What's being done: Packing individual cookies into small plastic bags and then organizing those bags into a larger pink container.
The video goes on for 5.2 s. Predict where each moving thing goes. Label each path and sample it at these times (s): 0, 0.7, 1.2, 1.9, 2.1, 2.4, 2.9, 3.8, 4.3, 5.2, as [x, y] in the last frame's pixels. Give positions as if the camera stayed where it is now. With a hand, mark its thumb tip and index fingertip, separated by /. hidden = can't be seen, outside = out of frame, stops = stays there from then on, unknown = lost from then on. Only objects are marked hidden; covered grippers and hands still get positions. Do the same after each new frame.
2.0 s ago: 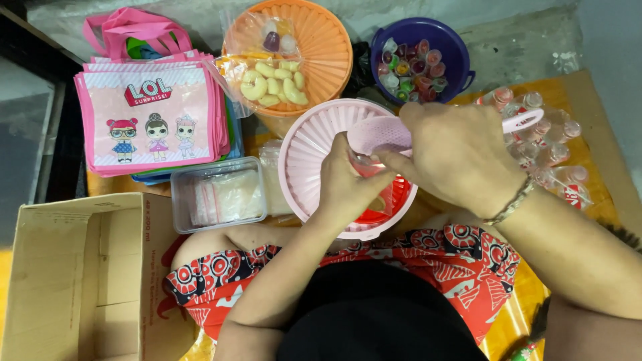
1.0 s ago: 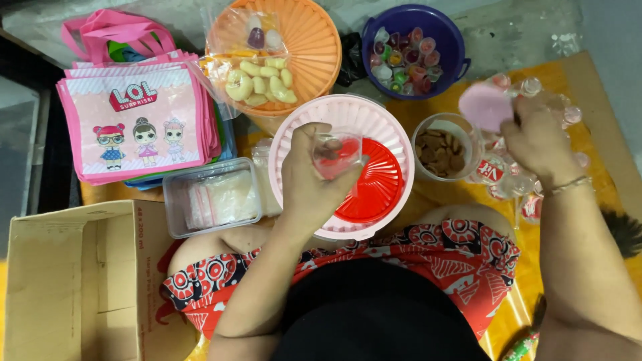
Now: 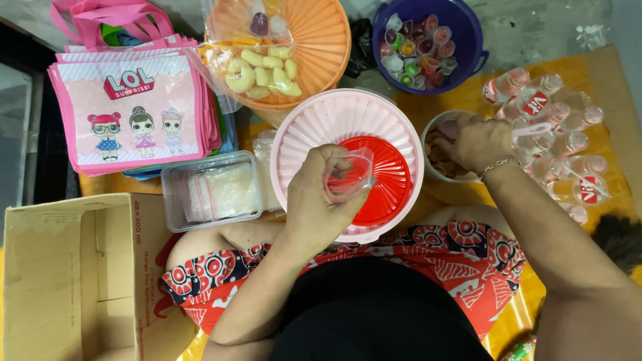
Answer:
pink plastic rice paddle: [471, 130] [468, 134] [482, 147] [492, 124] [487, 133] [443, 151] [413, 153] [412, 107] [401, 121] [482, 119]
clear zip bag with brown cookies: [348, 174] [346, 175] [347, 175] [367, 178] [385, 181] [387, 180] [388, 177] [365, 185] [366, 181] [390, 142]
round brown cookie: hidden hidden hidden [462, 125] [443, 141] [398, 160] hidden hidden hidden hidden
left hand: [364, 190]/[345, 154] [362, 187]/[344, 157] [363, 189]/[347, 159] [388, 197]/[363, 156] [401, 202]/[381, 160] [404, 194]/[377, 153] [402, 200]/[379, 149] [380, 180]/[379, 158] [378, 191]/[381, 158] [361, 174]/[357, 150]
right hand: [442, 140]/[469, 129] [440, 145]/[468, 128] [447, 146]/[477, 129] [467, 132]/[502, 142] [454, 156]/[512, 155] [412, 171]/[467, 145] [403, 179]/[421, 147] [411, 137]/[428, 97] [401, 157]/[398, 127] [441, 146]/[467, 114]

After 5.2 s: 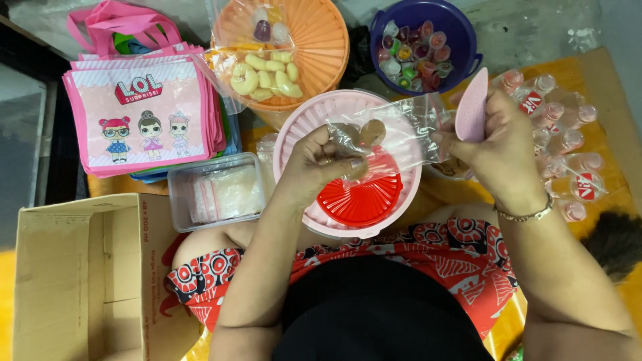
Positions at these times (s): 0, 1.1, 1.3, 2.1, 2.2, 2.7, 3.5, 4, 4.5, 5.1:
pink plastic rice paddle: [472, 110] [503, 149] [484, 150] [446, 147] [448, 147] [447, 145] [448, 145] [491, 139] [441, 165] [432, 175]
clear zip bag with brown cookies: [386, 135] [385, 157] [386, 162] [378, 172] [380, 173] [375, 173] [376, 171] [376, 172] [359, 184] [354, 179]
round brown cookie: hidden hidden hidden hidden hidden hidden hidden [461, 140] [410, 172] [403, 180]
left hand: [359, 166]/[355, 143] [352, 166]/[360, 145] [347, 169]/[362, 144] [340, 175]/[354, 155] [342, 175]/[357, 154] [337, 175]/[353, 152] [341, 172]/[352, 154] [346, 171]/[359, 160] [337, 183]/[336, 163] [338, 168]/[332, 147]
right hand: [435, 138]/[458, 107] [505, 174]/[514, 161] [498, 156]/[497, 148] [457, 144]/[455, 140] [460, 143]/[459, 143] [449, 144]/[450, 148] [443, 141]/[451, 142] [471, 145]/[504, 150] [423, 178]/[442, 164] [413, 187]/[431, 173]

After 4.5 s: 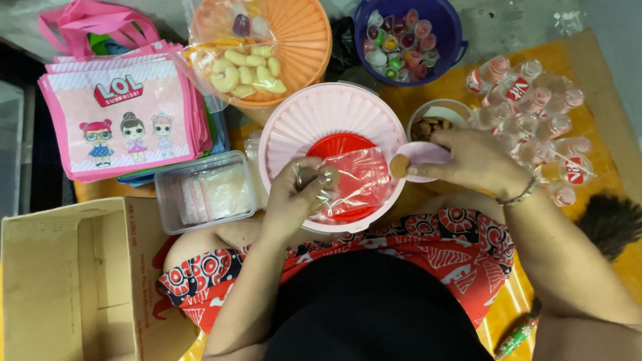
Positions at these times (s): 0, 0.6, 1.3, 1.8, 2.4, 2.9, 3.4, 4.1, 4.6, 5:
pink plastic rice paddle: [429, 157] [421, 168] [430, 163] [420, 169] [411, 171] [400, 167] [399, 166] [380, 166] [376, 170] [383, 169]
clear zip bag with brown cookies: [348, 180] [343, 176] [338, 171] [333, 167] [332, 162] [333, 161] [332, 164] [337, 171] [345, 171] [351, 167]
round brown cookie: [399, 166] [393, 174] [401, 169] [392, 178] [382, 182] [372, 175] [372, 176] [359, 179] [349, 181] [355, 179]
left hand: [326, 180]/[323, 161] [326, 165]/[319, 144] [390, 204]/[363, 185] [361, 182]/[355, 184] [364, 192]/[361, 185] [367, 188]/[358, 190] [362, 192]/[357, 190] [377, 194]/[374, 188] [328, 189]/[319, 142] [337, 181]/[321, 139]
right hand: [412, 172]/[431, 157] [402, 181]/[420, 166] [411, 175]/[430, 158] [401, 185]/[421, 167] [392, 188]/[412, 170] [381, 184]/[398, 161] [386, 182]/[402, 161] [372, 185]/[387, 164] [370, 187]/[382, 168] [385, 181]/[386, 158]

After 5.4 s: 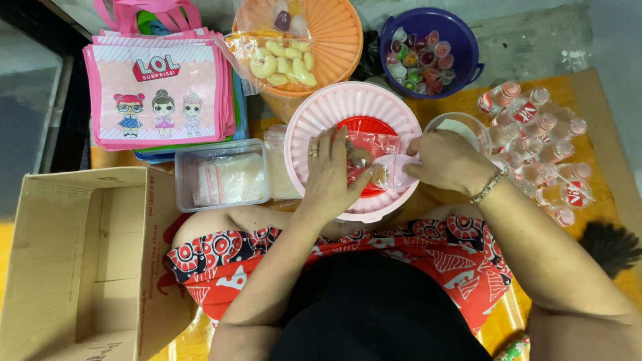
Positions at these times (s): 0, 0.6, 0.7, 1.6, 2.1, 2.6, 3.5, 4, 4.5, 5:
pink plastic rice paddle: [401, 170] [404, 171] [403, 170] [406, 157] [402, 157] [432, 159] [437, 168] [434, 164] [429, 169] [429, 166]
clear zip bag with brown cookies: [376, 160] [378, 162] [378, 161] [374, 154] [366, 158] [391, 181] stops
round brown cookie: [379, 174] [381, 175] [381, 174] [386, 165] [379, 167] [404, 180] [412, 186] [411, 182] [407, 183] [407, 179]
left hand: [371, 171]/[347, 127] [369, 164]/[348, 130] [360, 159]/[347, 129] [349, 158]/[337, 136] [332, 153]/[320, 132] [344, 164]/[357, 170] [374, 198]/[386, 183] [369, 182]/[369, 166] [368, 181]/[357, 170] [370, 188]/[366, 174]
right hand: [407, 169]/[408, 160] [410, 165]/[408, 161] [410, 168]/[408, 163] [415, 152]/[414, 144] [396, 156]/[416, 148] [428, 158]/[465, 151] [438, 167]/[470, 158] [433, 165]/[471, 155] [423, 167]/[451, 162] [425, 164]/[451, 161]

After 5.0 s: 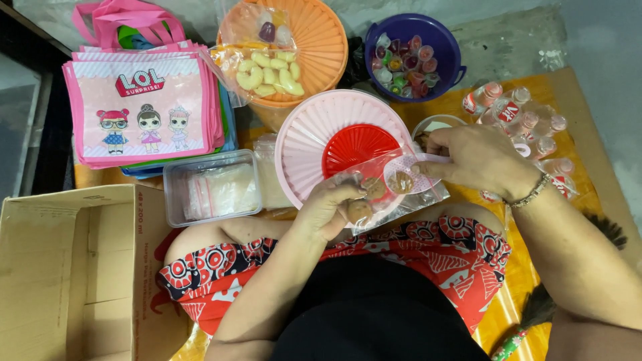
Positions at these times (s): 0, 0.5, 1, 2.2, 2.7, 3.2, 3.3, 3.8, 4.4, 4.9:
pink plastic rice paddle: [421, 168] [424, 174] [424, 162] [426, 160] [435, 141] [428, 151] [428, 148] [437, 152] [426, 163] [563, 133]
clear zip bag with brown cookies: [384, 188] [385, 183] [381, 169] [378, 167] [376, 158] [370, 163] [370, 162] [365, 164] [360, 169] [370, 157]
round brown cookie: [400, 183] [401, 186] [405, 176] [385, 177] [382, 171] [378, 172] [377, 173] [373, 170] [368, 178] [365, 178]
left hand: [365, 193]/[360, 180] [376, 188]/[364, 170] [368, 176]/[365, 158] [354, 168]/[358, 153] [348, 162]/[352, 145] [343, 159]/[348, 151] [345, 161]/[350, 147] [352, 167]/[352, 153] [352, 163]/[352, 154] [348, 172]/[347, 146]
right hand: [418, 167]/[442, 163] [426, 170]/[448, 167] [422, 152]/[457, 152] [436, 136]/[475, 162] [453, 122]/[482, 126] [443, 140]/[466, 145] [445, 140]/[470, 141] [465, 157]/[458, 139] [455, 173]/[442, 160] [507, 156]/[529, 122]

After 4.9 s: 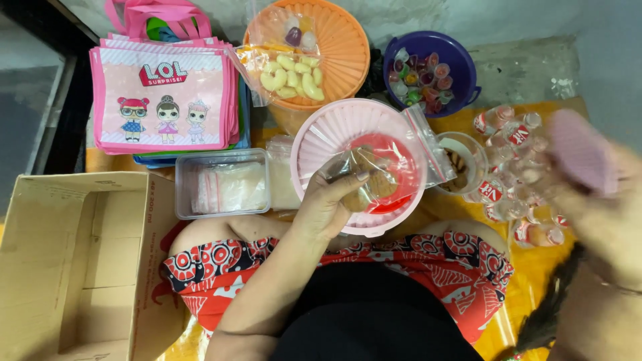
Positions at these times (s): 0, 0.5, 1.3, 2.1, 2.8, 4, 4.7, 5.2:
pink plastic rice paddle: [584, 155] [450, 141] [386, 168] [392, 170] stops
clear zip bag with brown cookies: [389, 164] [391, 179] [355, 183] [379, 203] [388, 211] [408, 217] [407, 212] [402, 205]
round brown cookie: [382, 185] [389, 194] [359, 196] [384, 221] [394, 230] [409, 236] [407, 233] [406, 226]
left hand: [366, 177]/[367, 152] [372, 192]/[372, 168] [332, 194]/[332, 170] [362, 217]/[364, 182] [371, 222]/[372, 197] [385, 225]/[386, 203] [384, 221]/[385, 200] [385, 217]/[385, 198]
right hand: [525, 174]/[549, 143] [418, 161]/[447, 174] [396, 189]/[401, 186] [423, 186]/[431, 188] [429, 179]/[431, 177] [434, 174]/[435, 175] [434, 170]/[428, 150] [443, 188]/[445, 194]

